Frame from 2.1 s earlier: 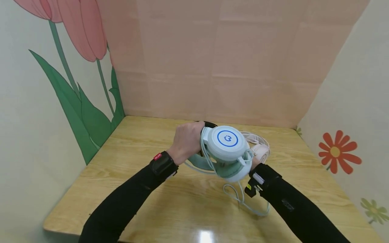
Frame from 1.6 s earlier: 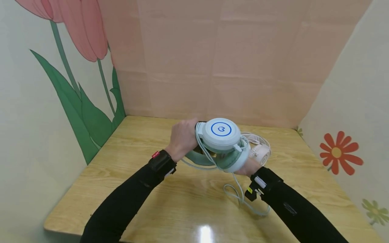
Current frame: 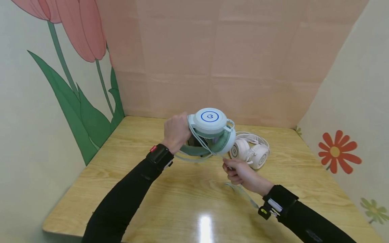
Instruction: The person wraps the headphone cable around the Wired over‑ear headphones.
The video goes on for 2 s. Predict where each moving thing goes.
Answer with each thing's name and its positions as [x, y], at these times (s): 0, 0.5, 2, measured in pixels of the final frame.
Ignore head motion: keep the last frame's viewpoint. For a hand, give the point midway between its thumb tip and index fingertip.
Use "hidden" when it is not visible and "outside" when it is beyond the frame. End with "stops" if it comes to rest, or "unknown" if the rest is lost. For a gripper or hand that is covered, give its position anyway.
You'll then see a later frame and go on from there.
mint green wired headphones: [208, 134] [195, 129] [190, 128]
left hand: [199, 123] [186, 120] [181, 120]
right hand: [235, 165] [239, 169] [238, 190]

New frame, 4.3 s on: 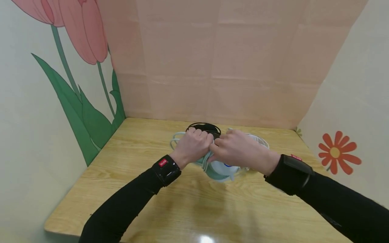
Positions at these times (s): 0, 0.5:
right hand: [227, 158] [236, 152]

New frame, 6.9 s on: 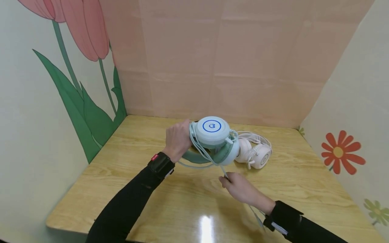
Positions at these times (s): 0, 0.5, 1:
mint green wired headphones: [211, 142] [204, 138] [203, 139]
right hand: [233, 181] [236, 190] [237, 199]

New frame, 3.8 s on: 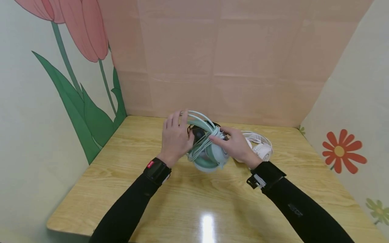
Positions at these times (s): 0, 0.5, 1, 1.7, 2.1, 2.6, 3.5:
mint green wired headphones: hidden [198, 133] [182, 134] [165, 139] [166, 144] [166, 145] [167, 140]

